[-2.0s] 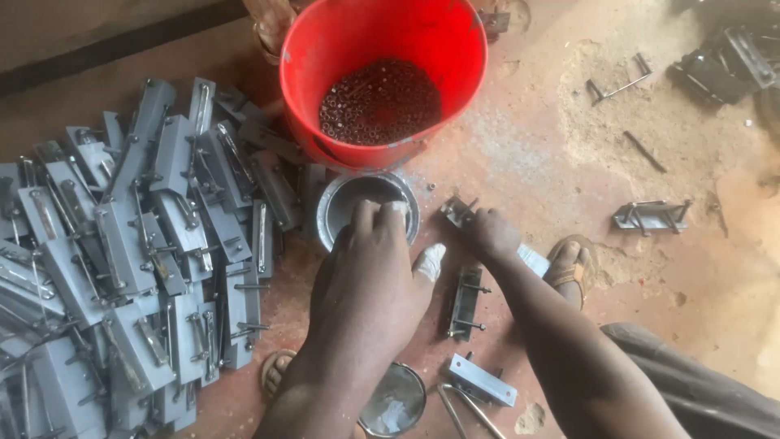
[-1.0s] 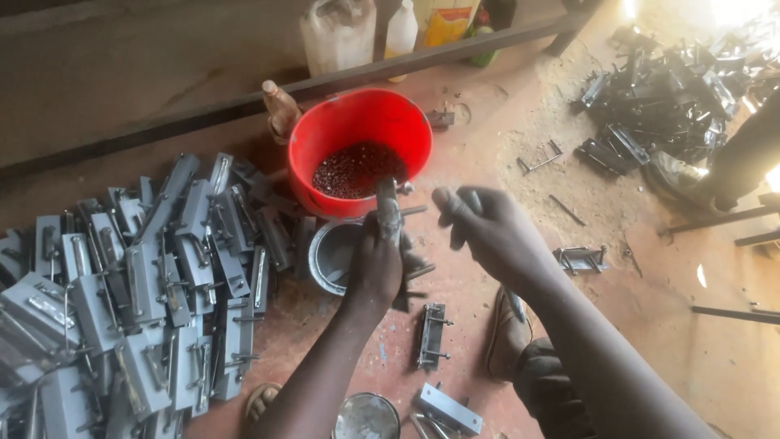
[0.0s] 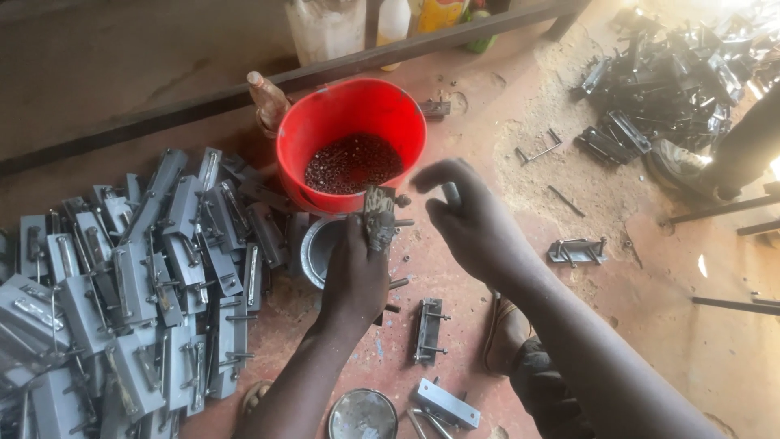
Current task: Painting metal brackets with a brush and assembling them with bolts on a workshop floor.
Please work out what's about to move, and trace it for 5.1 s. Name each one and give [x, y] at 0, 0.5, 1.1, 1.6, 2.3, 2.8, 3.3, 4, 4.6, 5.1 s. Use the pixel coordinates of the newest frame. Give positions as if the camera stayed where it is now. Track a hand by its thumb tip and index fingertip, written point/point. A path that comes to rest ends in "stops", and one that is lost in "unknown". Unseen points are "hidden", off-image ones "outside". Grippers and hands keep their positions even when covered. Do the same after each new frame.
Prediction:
paintbrush: [451, 195] [442, 200] [448, 202] [484, 290] [466, 284] [451, 272] [452, 288] [443, 287] [461, 286] [446, 305]
metal angle bracket with holes: [380, 226] [388, 226] [383, 224] [385, 221] [385, 220] [382, 214] [381, 214] [377, 216] [347, 236] [355, 233]
left hand: [379, 211]/[381, 226] [400, 217]/[395, 233] [383, 209]/[382, 225] [386, 206]/[380, 218] [389, 212]/[376, 216] [394, 212]/[379, 219] [396, 214]/[374, 221] [385, 209]/[369, 219] [354, 202]/[340, 216] [331, 212]/[344, 216]
right hand: [437, 205]/[417, 180] [419, 209]/[411, 198] [409, 211]/[408, 187] [410, 182]/[407, 204] [405, 184]/[408, 210] [406, 203]/[407, 186] [408, 186]/[406, 208] [407, 189]/[405, 203] [390, 217]/[399, 197] [361, 238]/[376, 233]

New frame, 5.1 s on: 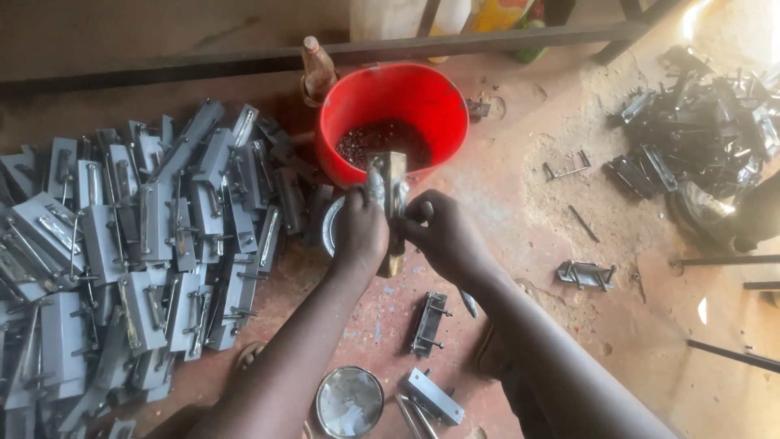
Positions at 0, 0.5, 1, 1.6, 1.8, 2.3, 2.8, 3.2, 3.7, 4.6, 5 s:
paintbrush: [467, 299] [436, 279] [433, 209] [468, 264] [479, 282] [470, 254] [446, 241] [370, 222] [364, 219] [384, 226] [381, 213]
metal angle bracket with holes: [392, 213] [366, 200] [403, 202] [349, 197] [383, 224] [430, 196] [323, 149] [335, 150] [284, 122] hidden hidden
square U-bolt: [402, 226] [413, 202] [422, 227] [430, 250] [434, 251] [433, 239] stops
square U-bolt: hidden hidden hidden [439, 281] [420, 270] [395, 287] stops
left hand: [378, 188]/[384, 195] [358, 167]/[357, 170] [406, 200]/[396, 191] [342, 175]/[337, 168] [390, 209]/[389, 204] [419, 196]/[420, 190] [275, 156]/[268, 148] [287, 149]/[295, 142] [247, 137]/[258, 121] [321, 266]/[323, 250] [454, 260]/[460, 241]
right hand: [397, 220]/[410, 218] [433, 181]/[428, 200] [392, 228]/[407, 222] [439, 256]/[443, 261] [429, 200]/[431, 199] [476, 167]/[473, 185] [459, 141]/[438, 184] [363, 223]/[362, 212] [353, 219]/[353, 206] [400, 231]/[394, 217] [393, 218]/[392, 205]

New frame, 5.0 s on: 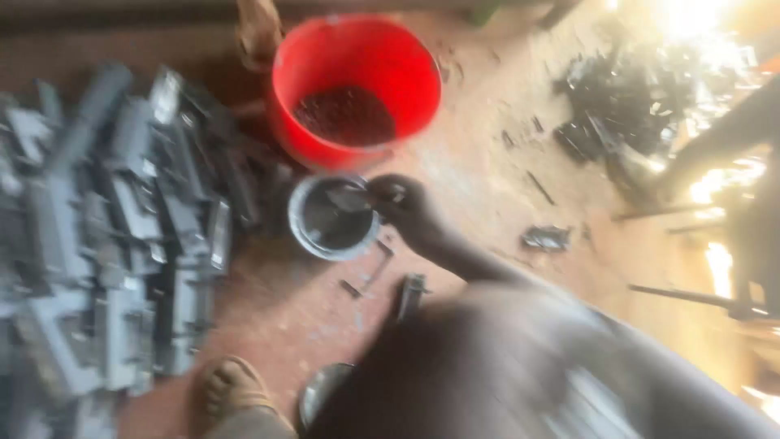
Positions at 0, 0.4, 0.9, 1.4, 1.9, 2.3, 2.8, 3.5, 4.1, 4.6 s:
paintbrush: [357, 198] [410, 167] [410, 134] [446, 127] [433, 112] [467, 103] [429, 104] [398, 127] [437, 121] [448, 118]
metal angle bracket with holes: hidden [295, 167] [392, 170] [375, 129] [392, 130] [374, 122] [405, 158] [352, 149] [339, 130] [333, 139]
left hand: [501, 254]/[496, 229] [262, 169]/[253, 143] [354, 163]/[360, 151] [331, 148]/[340, 134] [347, 149]/[347, 141] [321, 137]/[320, 119] [359, 166]/[368, 149] [299, 135]/[296, 140] [278, 124]/[280, 123] [264, 133]/[268, 130]
right hand: [372, 202]/[369, 188] [453, 151]/[438, 151] [475, 110]/[451, 129] [503, 102]/[484, 125] [501, 83]/[479, 106] [538, 81]/[511, 102] [499, 82]/[479, 101] [450, 104]/[436, 116] [485, 107]/[469, 117] [499, 105]/[481, 112]

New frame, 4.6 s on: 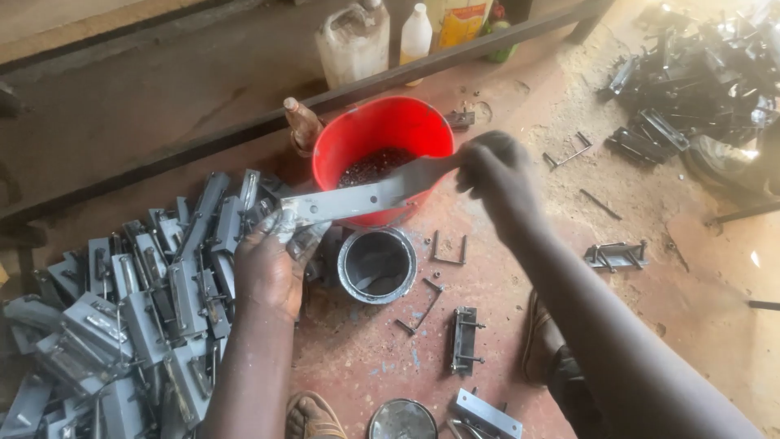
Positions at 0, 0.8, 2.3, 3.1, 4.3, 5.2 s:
paintbrush: [424, 172] [438, 167] [430, 159] [466, 183] [373, 210] [400, 181]
metal angle bracket with holes: [344, 204] [327, 196] [333, 198] [346, 237] [345, 230] [361, 222]
left hand: [292, 210]/[296, 207] [274, 210]/[273, 201] [280, 215]/[284, 202] [314, 246]/[331, 233] [298, 228]/[296, 218] [313, 220]/[320, 213]
right hand: [462, 154]/[453, 161] [473, 142]/[463, 148] [475, 135]/[461, 150] [494, 157]/[492, 172] [395, 189]/[390, 192] [429, 164]/[421, 165]

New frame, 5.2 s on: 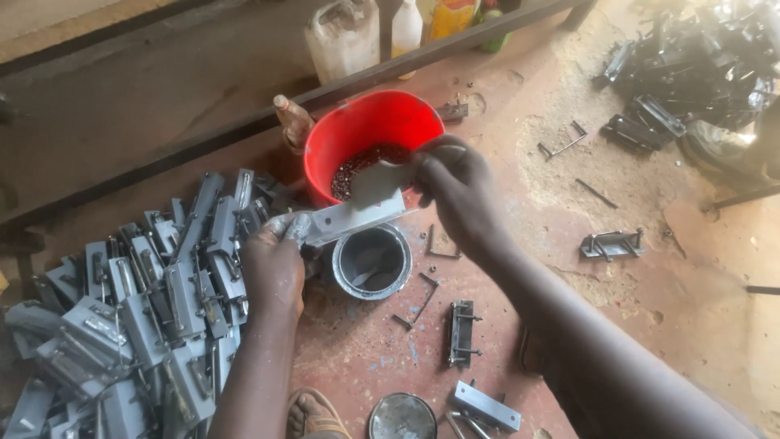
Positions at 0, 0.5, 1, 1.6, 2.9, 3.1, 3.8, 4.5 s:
paintbrush: [388, 178] [418, 159] [425, 174] [391, 227] [446, 175] [372, 189] [406, 190] [439, 147]
metal angle bracket with holes: [351, 219] [326, 215] [335, 217] [381, 234] [341, 222] [374, 223] [351, 221] [311, 221]
left hand: [302, 219]/[310, 212] [268, 216]/[270, 209] [288, 218]/[290, 215] [353, 237]/[359, 229] [290, 219]/[297, 214] [314, 221]/[323, 219] [298, 220]/[307, 214] [302, 241]/[309, 232]
right hand: [416, 160]/[409, 161] [454, 149]/[441, 151] [460, 149]/[452, 161] [421, 196]/[421, 209] [480, 142]/[472, 160] [410, 160]/[397, 173] [438, 166]/[429, 174] [486, 122]/[472, 132]

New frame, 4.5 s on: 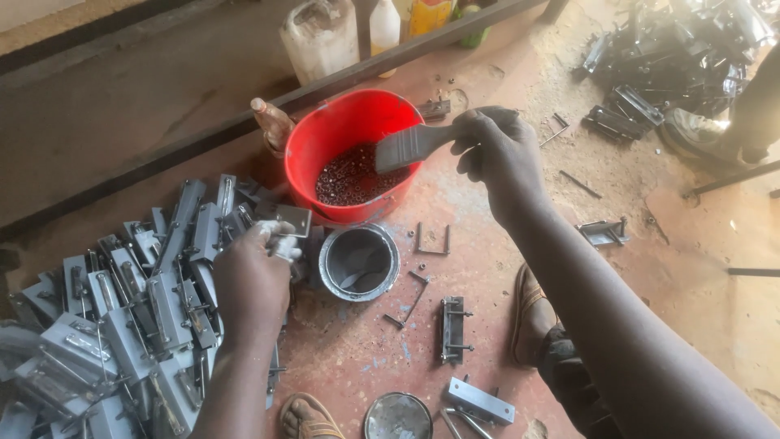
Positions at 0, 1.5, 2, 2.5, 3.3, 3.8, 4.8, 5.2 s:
paintbrush: [417, 144] [390, 211] [400, 179] hidden hidden [486, 271] [402, 231] [398, 227]
metal angle bracket with holes: [291, 224] [314, 231] [306, 221] [320, 230] [329, 230] [329, 235] [341, 238] [375, 260]
square U-bolt: [431, 248] [431, 248] [431, 248] [431, 246] [439, 257] [430, 204] [359, 239] [372, 266]
left hand: [283, 245]/[289, 236] [257, 231]/[253, 217] [240, 242]/[238, 222] [269, 226]/[273, 216] [283, 224]/[288, 214] [289, 234]/[296, 207] [298, 235]/[306, 209] [344, 231]/[349, 219]
right hand: [462, 117]/[449, 127] [415, 185]/[411, 192] [431, 154]/[423, 164] [451, 252]/[453, 244] [445, 260]/[448, 262] [458, 195]/[452, 206] [379, 238]/[377, 236] [381, 248]/[391, 235]

